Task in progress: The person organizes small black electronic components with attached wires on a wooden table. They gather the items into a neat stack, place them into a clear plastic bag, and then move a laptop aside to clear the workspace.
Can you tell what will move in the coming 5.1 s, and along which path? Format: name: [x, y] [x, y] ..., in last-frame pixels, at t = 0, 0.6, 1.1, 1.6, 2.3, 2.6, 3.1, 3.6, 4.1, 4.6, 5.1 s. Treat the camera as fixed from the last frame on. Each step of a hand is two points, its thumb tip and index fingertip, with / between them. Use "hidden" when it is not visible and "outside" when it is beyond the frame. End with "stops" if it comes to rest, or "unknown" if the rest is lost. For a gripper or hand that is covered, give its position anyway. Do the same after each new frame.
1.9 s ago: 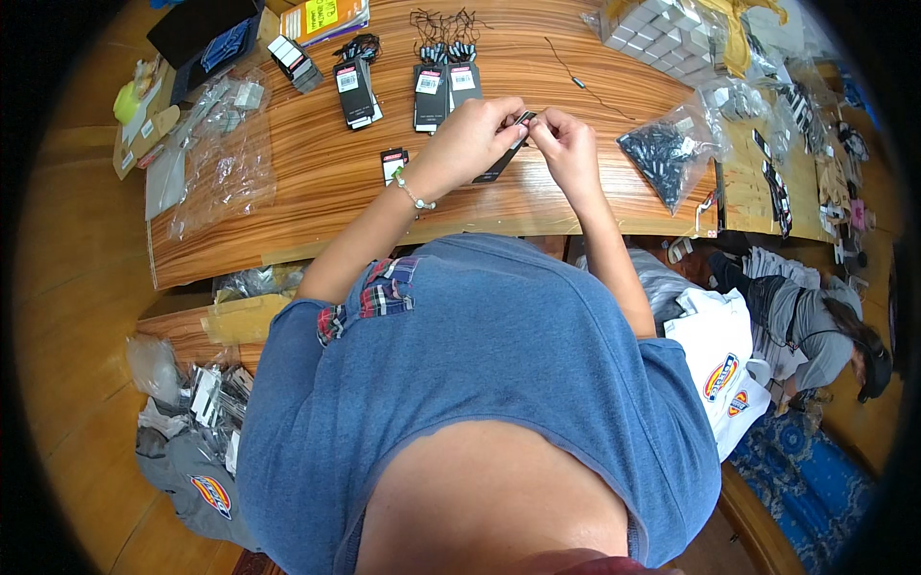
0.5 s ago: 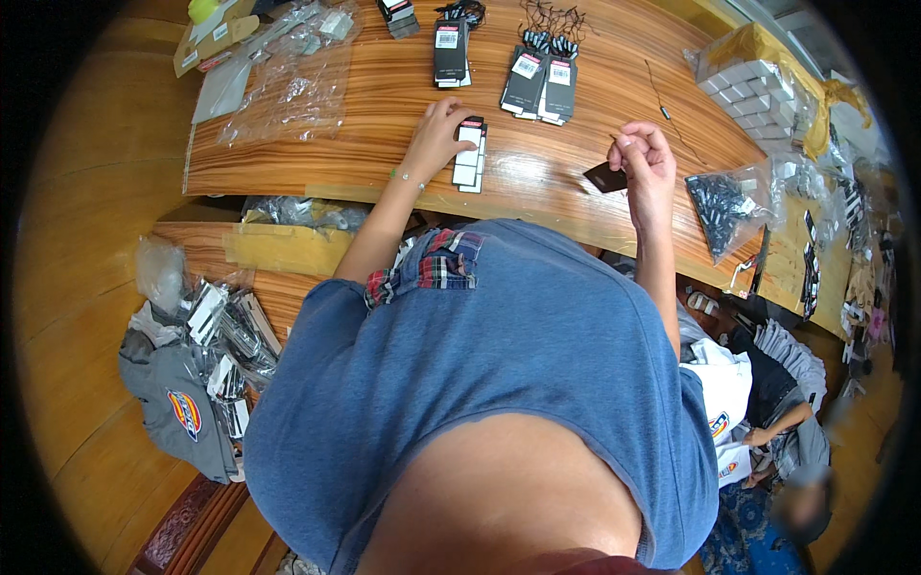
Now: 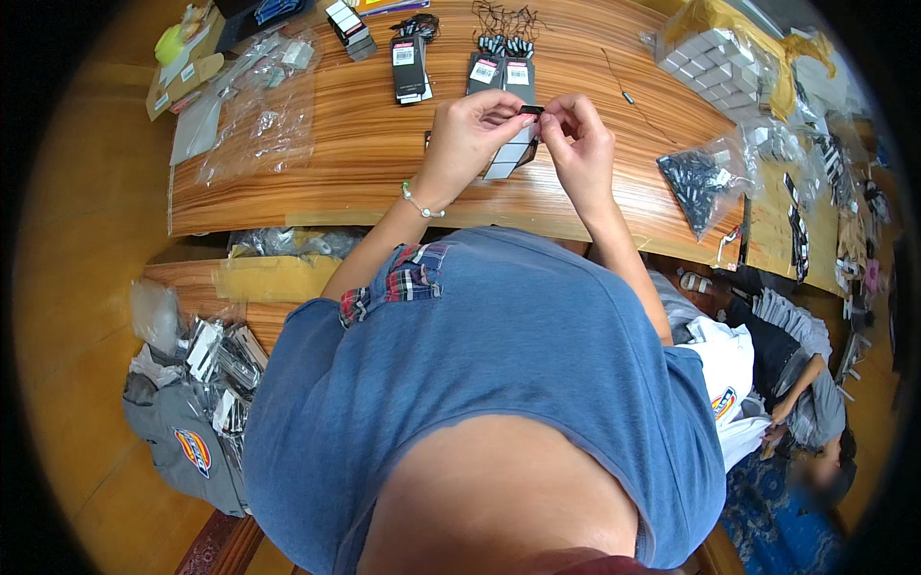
black hang tag with cord: [527, 152] [545, 151] [521, 156] [565, 146] [531, 128] [539, 116] [542, 145] [549, 142] [517, 160] [468, 170] [487, 132]
white label tag: [507, 154] [520, 153] [465, 73] [481, 109] [505, 172] hidden hidden hidden hidden hidden hidden
left hand: [528, 121]/[524, 109] [545, 117]/[541, 107] [541, 121]/[546, 115] [535, 114]/[536, 110] [534, 106]/[533, 98] [538, 95]/[539, 91] [536, 88]/[539, 77] [537, 90]/[538, 84] [529, 116]/[532, 115] [481, 120]/[484, 121] [438, 99]/[446, 87]
right hand: [546, 116]/[548, 112] [556, 117]/[565, 101] [564, 104]/[553, 104] [631, 74]/[626, 72] [662, 67]/[656, 62] [655, 72]/[640, 60] [569, 97]/[570, 85] [559, 95]/[565, 85] [543, 129]/[551, 117] [490, 126]/[496, 114] [469, 110]/[462, 127]

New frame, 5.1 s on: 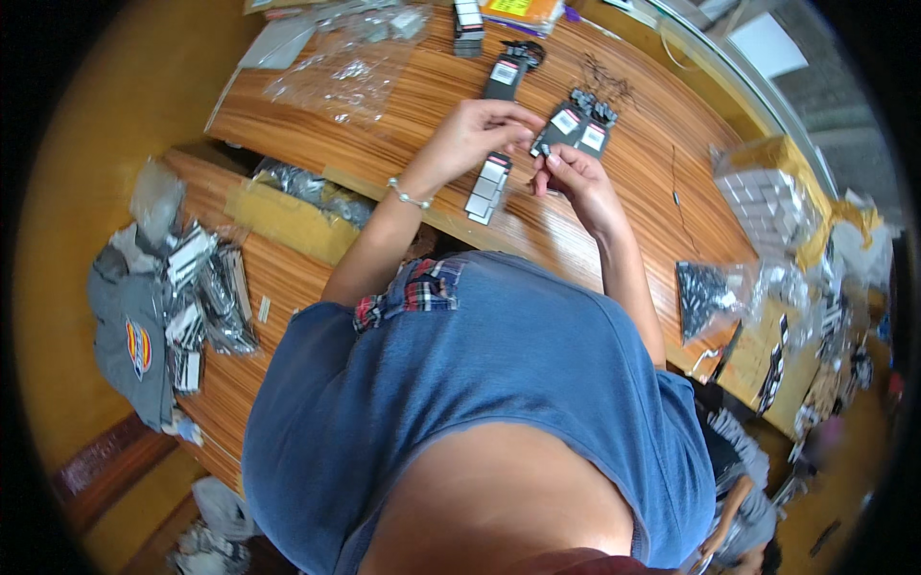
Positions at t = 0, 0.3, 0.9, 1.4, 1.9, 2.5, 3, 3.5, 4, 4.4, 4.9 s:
black hang tag with cord: [555, 181] [540, 235] [585, 155] hidden hidden hidden hidden hidden hidden hidden hidden
stack of black corded tags: [589, 139] [589, 139] [589, 139] [599, 132] [593, 149] [598, 158] [614, 163] [613, 163] [637, 116] [580, 150] [568, 152]
stack of black corded tags: [558, 128] [558, 128] [558, 128] [571, 120] [566, 139] [567, 146] [567, 140] [563, 145] [572, 168] [566, 162] [568, 169]
left hand: [529, 132]/[540, 125] [537, 107]/[545, 109] [614, 49]/[617, 50] [564, 129]/[547, 106] [566, 146]/[549, 126] [571, 148]/[575, 137] [561, 138]/[570, 136] [567, 146]/[576, 146] [587, 170]/[594, 166] [588, 155]/[608, 159] [598, 155]/[606, 154]
right hand: [549, 155]/[535, 166] [555, 182]/[542, 186] [599, 102]/[595, 104] [599, 155]/[612, 157] [582, 154]/[594, 153] [596, 150]/[595, 146] [623, 162]/[617, 152] [622, 160]/[614, 154] [650, 113]/[636, 119] [615, 162]/[608, 160] [598, 163]/[599, 163]

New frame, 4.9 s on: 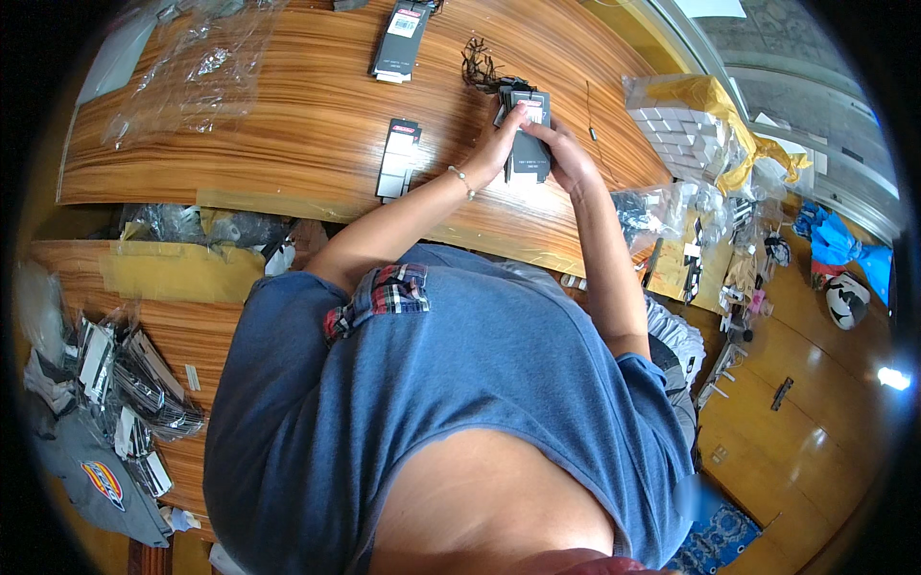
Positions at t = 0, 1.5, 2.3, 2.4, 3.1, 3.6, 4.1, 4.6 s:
stack of black corded tags: [528, 135] [515, 146] [524, 155] [518, 156] [512, 149] [522, 147] stops
left hand: [522, 107]/[525, 102] [524, 134]/[528, 115] [523, 175]/[530, 122] [507, 187]/[528, 122] [521, 126]/[516, 122] [504, 154]/[521, 104] [508, 160]/[525, 103] [511, 154]/[539, 133]
right hand: [526, 119]/[520, 114] [502, 166]/[528, 134] [518, 178]/[557, 159] [520, 176]/[551, 160] [500, 160]/[525, 146] [511, 156]/[561, 146] [511, 161]/[550, 141] [511, 165]/[548, 140]

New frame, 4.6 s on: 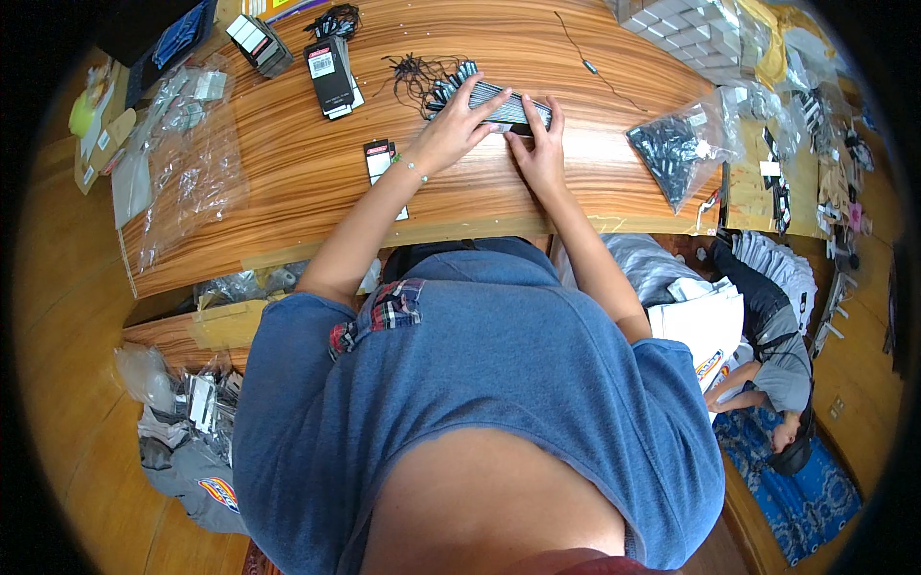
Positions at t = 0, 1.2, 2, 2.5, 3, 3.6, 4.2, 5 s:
stack of black corded tags: [508, 109] [473, 104] [478, 99] [494, 145] [491, 156] [484, 225] [506, 212] [597, 209]
left hand: [498, 126]/[513, 93] [457, 122]/[440, 70] [463, 134]/[447, 96] [530, 195]/[495, 123] [461, 141]/[445, 121] [463, 170]/[475, 163] [472, 187]/[489, 154] [532, 201]/[539, 182]
right hand: [510, 135]/[530, 96] [478, 128]/[482, 83] [481, 121]/[488, 72] [498, 99]/[476, 113] [491, 117]/[473, 133] [486, 178]/[470, 187] [500, 167]/[478, 182] [566, 202]/[569, 196]

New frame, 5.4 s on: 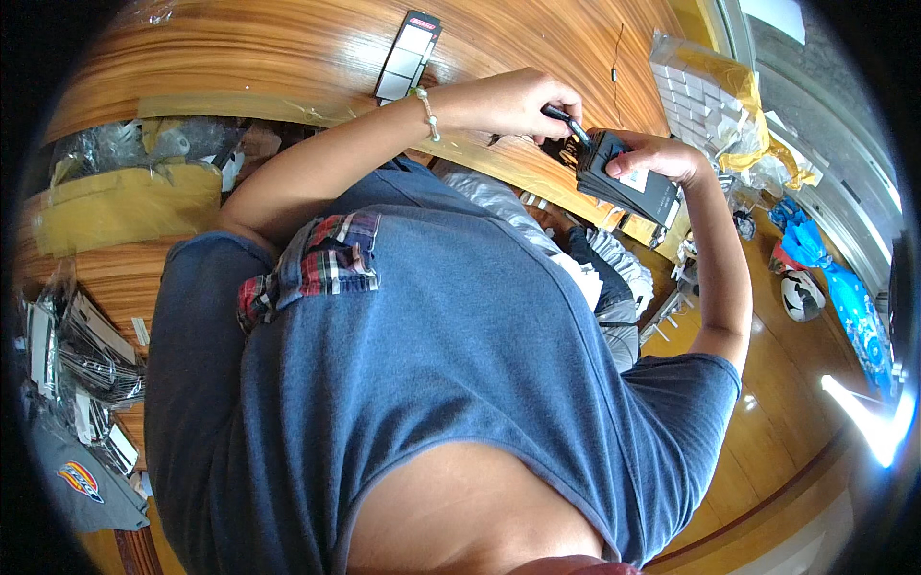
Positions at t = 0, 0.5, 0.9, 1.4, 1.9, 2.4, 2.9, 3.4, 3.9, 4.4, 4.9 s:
stack of black corded tags: [629, 180] [631, 181] [625, 189] [622, 183] [622, 181] [620, 172] [614, 159] [554, 103] [577, 114] [616, 134] [639, 131]
left hand: [572, 133]/[569, 129] [548, 89]/[557, 80] [581, 128]/[600, 111] [591, 117]/[605, 108] [601, 105]/[605, 96] [587, 97]/[605, 73] [614, 145]/[623, 52] [580, 82]/[576, 38] [569, 63]/[589, 23] [544, 104]/[560, 81] [571, 128]/[639, 59]
right hand: [606, 169]/[587, 153] [627, 165]/[587, 132] [619, 169]/[590, 151] [620, 169]/[591, 136] [626, 157]/[590, 134] [628, 161]/[594, 135] [620, 127]/[592, 116] [574, 67]/[550, 63] [599, 68]/[555, 69] [608, 95]/[586, 91] [628, 87]/[607, 92]

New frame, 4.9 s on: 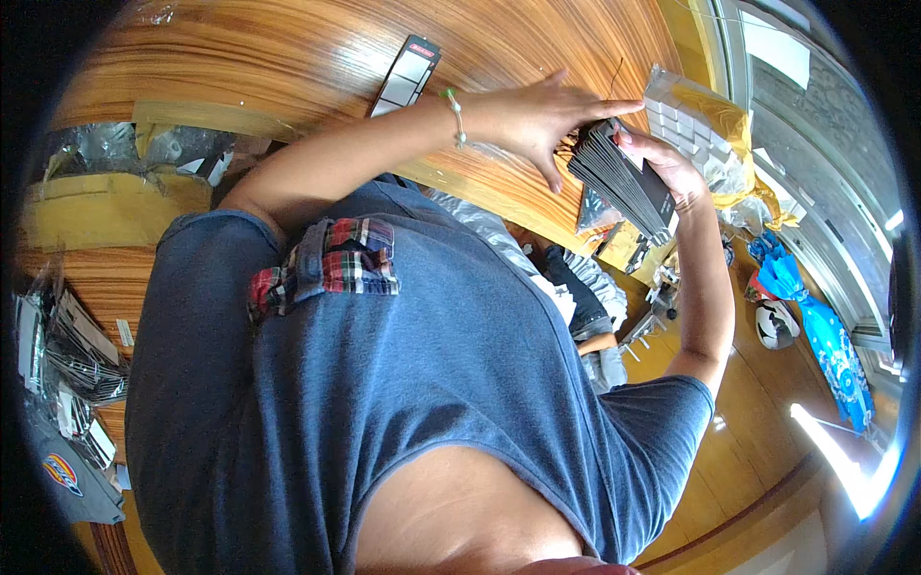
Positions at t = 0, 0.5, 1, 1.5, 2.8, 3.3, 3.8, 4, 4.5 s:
stack of black corded tags: [623, 178] [632, 194] [638, 203] [600, 150] [616, 158] [671, 80] [630, 85] [626, 87] [588, 79]
stack of black tags with bunched cords: outside outside outside outside outside [539, 75] [539, 91] [541, 85] [534, 76]
left hand: [557, 169]/[634, 108] [557, 173]/[586, 133] [450, 62]/[441, 44] outside outside [577, 76]/[563, 62] [580, 97]/[566, 62] [582, 92]/[564, 57] [552, 21]/[532, 33]
right hand: [618, 135]/[597, 135] [643, 152]/[613, 154] [676, 164]/[631, 152] [632, 122]/[601, 115] [644, 137]/[619, 131] [704, 62]/[662, 45] [654, 47]/[610, 46] [654, 51]/[613, 48] [618, 48]/[622, 36]

